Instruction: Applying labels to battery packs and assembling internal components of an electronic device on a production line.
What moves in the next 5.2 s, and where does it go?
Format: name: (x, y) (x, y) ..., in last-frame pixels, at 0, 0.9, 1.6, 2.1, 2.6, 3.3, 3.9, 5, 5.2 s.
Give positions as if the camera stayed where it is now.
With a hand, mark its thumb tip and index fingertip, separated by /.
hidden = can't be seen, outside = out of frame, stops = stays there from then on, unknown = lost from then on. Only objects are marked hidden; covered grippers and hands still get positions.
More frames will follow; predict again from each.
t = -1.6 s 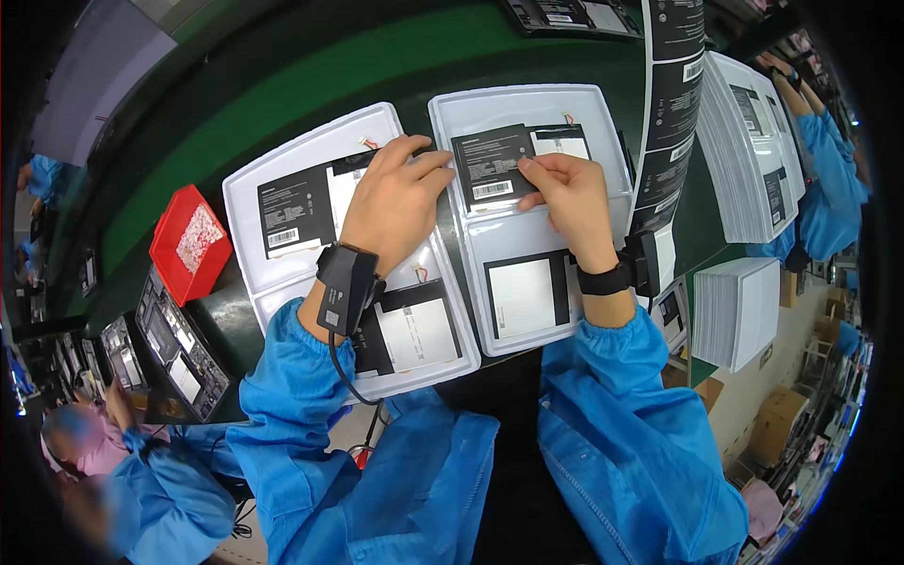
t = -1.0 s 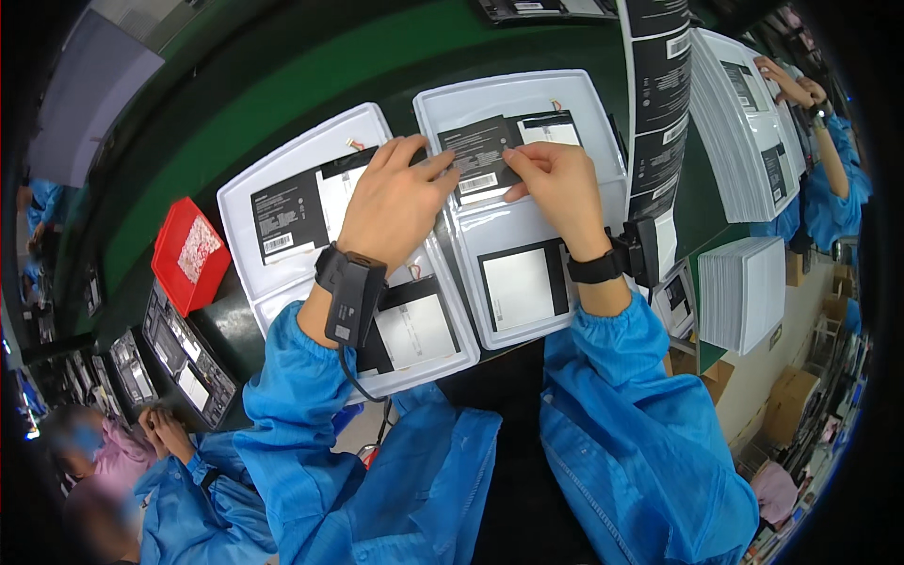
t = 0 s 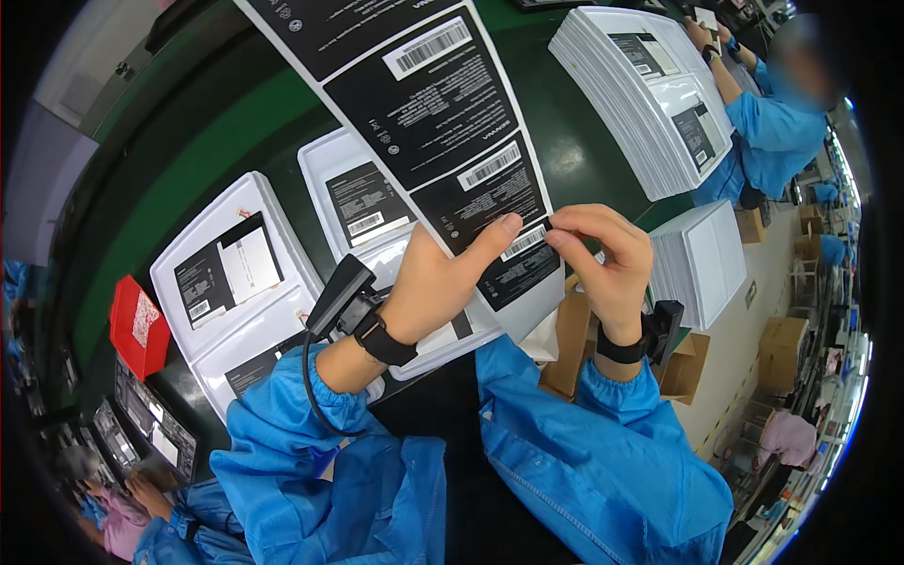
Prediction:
long strip of black labels: (438, 127) (387, 149) (383, 165) (460, 51) stops
black barcode label: (367, 202) (367, 202) (367, 202) (367, 202) (367, 202) (367, 202) (367, 202) (329, 193) (265, 221)
black barcode label: (517, 267) (469, 248) (478, 289) (488, 247) (421, 366) (425, 312) (437, 306) (409, 334) (346, 357)
black barcode label: (480, 198) (410, 179) (420, 209) (501, 133) stops
black barcode label: (431, 99) (347, 109) (352, 134) (452, 52) stops
white battery tray: (379, 247) (379, 247) (379, 247) (379, 247) (379, 247) (379, 247) (379, 247) (408, 221) (343, 248)
left hand: (512, 222)/(512, 204) (427, 191)/(433, 177) (438, 222)/(456, 204) (463, 351)/(462, 262) (414, 379)/(411, 341) (375, 357)/(371, 327) (426, 359)/(400, 317) (313, 293)/(307, 302) (256, 319)/(246, 312)
right hand: (553, 238)/(556, 220) (573, 233)/(582, 206) (500, 249)/(507, 235) (561, 277)/(566, 262) (441, 357)/(443, 343) (449, 314)/(451, 313) (495, 280)/(500, 267) (547, 216)/(545, 198) (472, 238)/(469, 196)

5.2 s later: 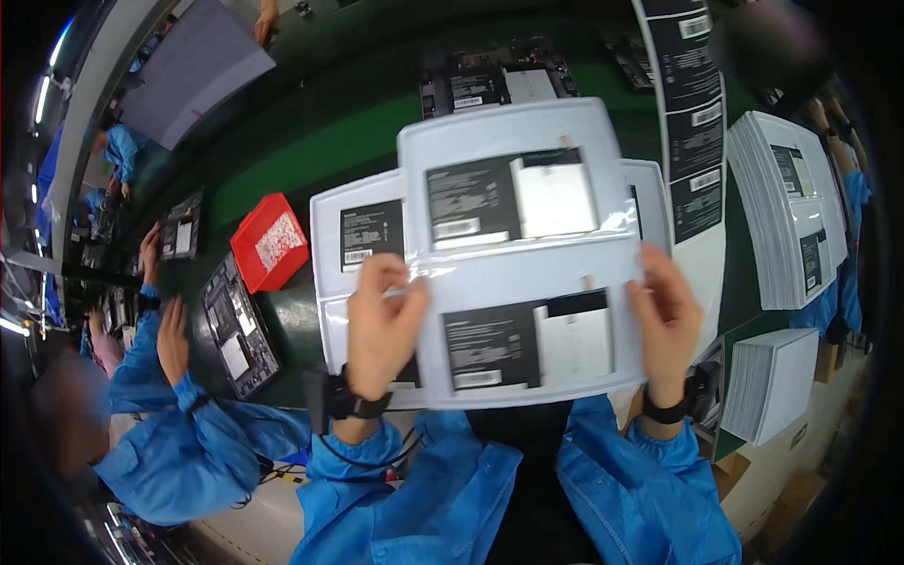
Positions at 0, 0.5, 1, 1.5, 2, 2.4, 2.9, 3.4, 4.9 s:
long strip of black labels: (692, 134) (692, 134) (662, 221) (628, 228) (629, 230) (642, 216) (694, 171) (694, 171) (657, 147)
black barcode label: (470, 203) (341, 256) (349, 246) stops
black barcode label: (490, 349) (361, 364) (365, 351) stops
black barcode label: (696, 203) (696, 203) (665, 359) (664, 409) (658, 410) (784, 463) (561, 336) (558, 212) (572, 213)
black barcode label: (695, 140) (695, 140) (671, 290) (666, 355) (656, 353) (659, 329) (696, 239) (696, 239) (684, 285)
white battery tray: (520, 254) (397, 287) (399, 273) stops
left hand: (418, 285)/(409, 275) (320, 310)/(309, 296) (640, 374)/(642, 283) (649, 338)/(668, 335) (657, 370)/(668, 357) (669, 387)/(654, 370) (536, 338)/(527, 338) (488, 218)/(515, 201) (646, 317)/(652, 226)
right hand: (633, 287)/(644, 252) (707, 283)/(726, 257) (670, 391)/(676, 383) (686, 390)/(695, 378) (681, 395)/(691, 387) (805, 439)/(800, 436) (612, 322)/(628, 292) (581, 213)/(581, 221) (707, 244)/(712, 234)

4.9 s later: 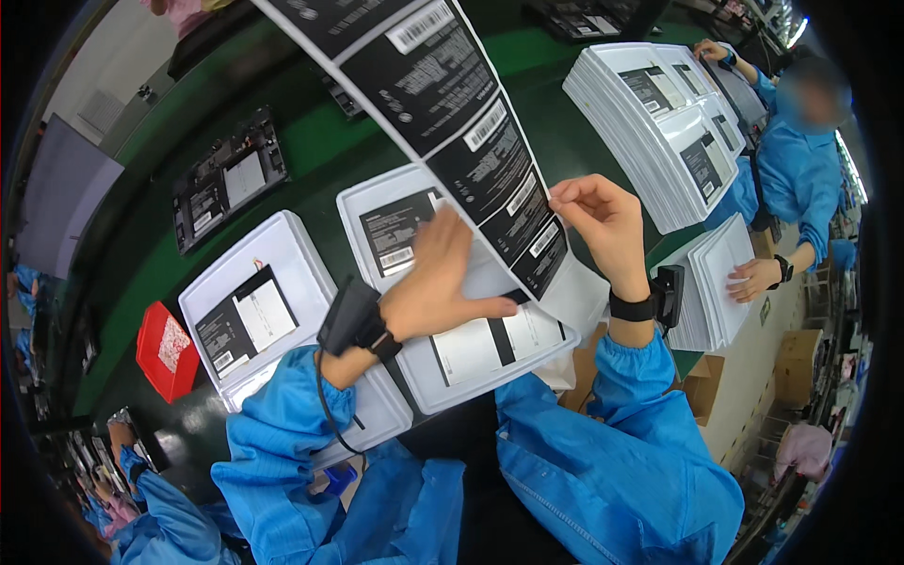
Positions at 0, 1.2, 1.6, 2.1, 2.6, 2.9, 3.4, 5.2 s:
long strip of black labels: (459, 134) (515, 206) stops
black barcode label: (397, 233) (416, 229) (416, 229) (416, 229) (416, 229) (416, 229) (416, 229) (262, 299)
black barcode label: (541, 258) (692, 257) (487, 346) (480, 340) (484, 335) (488, 336) (486, 327) (338, 415)
white battery tray: (445, 290) (445, 290) (445, 290) (445, 290) (445, 290) (445, 290) (445, 290) (325, 334)
stack of white battery trays: (322, 282) (322, 282) (322, 282) (322, 282) (322, 282) (322, 282) (322, 282) (341, 344)
left hand: (510, 306)/(487, 212) (526, 330)/(516, 305) (476, 365)/(465, 380) (436, 386)/(429, 350) (435, 377)/(431, 351) (458, 379)/(463, 351) (528, 406)/(524, 332) (258, 389)/(244, 371)
right hand: (556, 206)/(558, 194) (714, 270)/(707, 268) (560, 330)/(565, 304) (508, 331)/(510, 333) (512, 325)/(514, 328) (514, 327)/(515, 330) (576, 273)/(585, 250) (432, 348)/(427, 297)

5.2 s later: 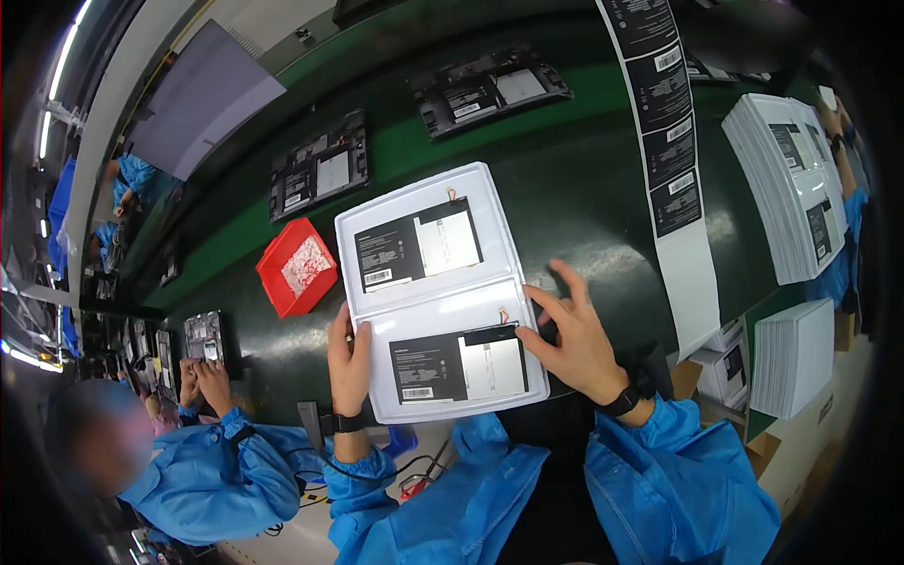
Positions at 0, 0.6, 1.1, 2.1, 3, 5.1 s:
long strip of black labels: (668, 148) (668, 148) (668, 148) (668, 148) (701, 91) (688, 57)
black barcode label: (388, 254) (503, 294) (537, 332) (781, 108) (819, 113) (819, 113)
black barcode label: (427, 369) (579, 387) (599, 422) (828, 201) (852, 207) (852, 207)
white battery tray: (438, 297) (570, 316) (601, 342) (814, 156) (832, 140) (832, 140)
stack of white battery trays: (449, 311) (566, 323) (605, 336) (782, 182) (797, 163) (797, 163)
left hand: (363, 328)/(355, 310) (445, 266)/(433, 241) (500, 269)/(484, 286) (762, 81)/(745, 84) unknown
right hand: (526, 335)/(535, 288) (625, 382)/(630, 360) (644, 439)/(670, 395) (854, 224)/(848, 208) (764, 238)/(757, 227) (541, 201)/(534, 202)

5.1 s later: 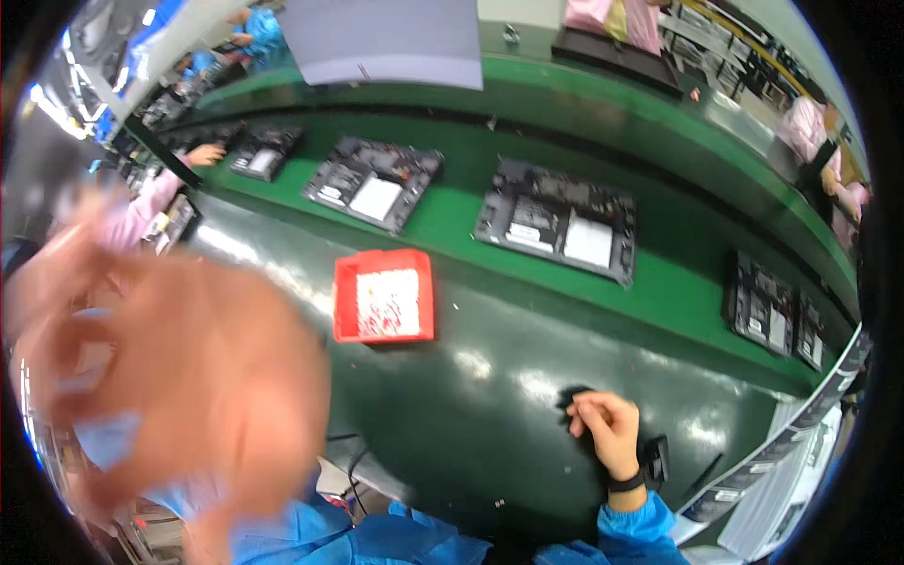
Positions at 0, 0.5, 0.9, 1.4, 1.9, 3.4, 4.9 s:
open tablet chassis: (373, 184) (382, 187) (397, 175) (400, 159) (511, 143) (765, 297) (637, 502)
stack of open tablet chassis: (760, 304) (760, 304) (760, 304) (760, 304) (760, 304) (727, 309) hidden
black tweezers: (705, 472) (705, 472) (705, 472) (705, 472) (732, 449) hidden (708, 525)
left hand: (271, 541)/(116, 462) (346, 185)/(322, 201) (346, 174)/(336, 186) (340, 141)/(344, 152) (427, 118)/(428, 128) (734, 252)/(728, 254) (549, 445)/(553, 394)
right hand: (581, 405)/(574, 400) (589, 415)/(582, 410) (586, 408)/(577, 401) (747, 479)/(756, 471) (728, 455)/(728, 454) (766, 356)/(769, 353) (704, 524)/(699, 514)

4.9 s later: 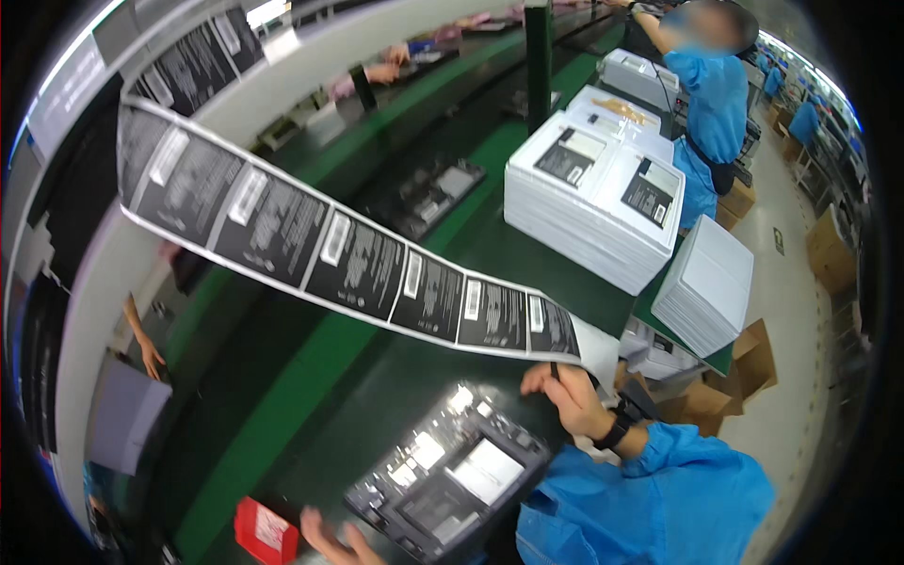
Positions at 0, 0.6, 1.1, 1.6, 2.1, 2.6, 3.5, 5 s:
red plastic parts bin: (266, 531) (266, 531) (266, 531) (266, 531) (266, 531) (266, 531) (264, 523) (277, 510)
open tablet chassis: (449, 473) (461, 502) (453, 499) (458, 490) (459, 490) (456, 491) (453, 500) (457, 489)
black tweezers: (555, 373) (463, 441) (458, 445) (458, 458) (457, 466) (455, 460) (463, 432) (463, 444)
left hand: (349, 525)/(309, 511) (454, 480)/(413, 469) (431, 473)/(422, 464) (431, 479)/(423, 470) (432, 480)/(424, 471) (431, 480)/(422, 471) (249, 533)/(239, 533) (434, 477)/(421, 468)
right hand: (546, 382)/(532, 387) (466, 443)/(462, 431) (464, 454)/(445, 439) (455, 471)/(446, 456) (454, 478)/(442, 468) (452, 471)/(443, 459) (481, 439)/(471, 425) (466, 456)/(458, 444)

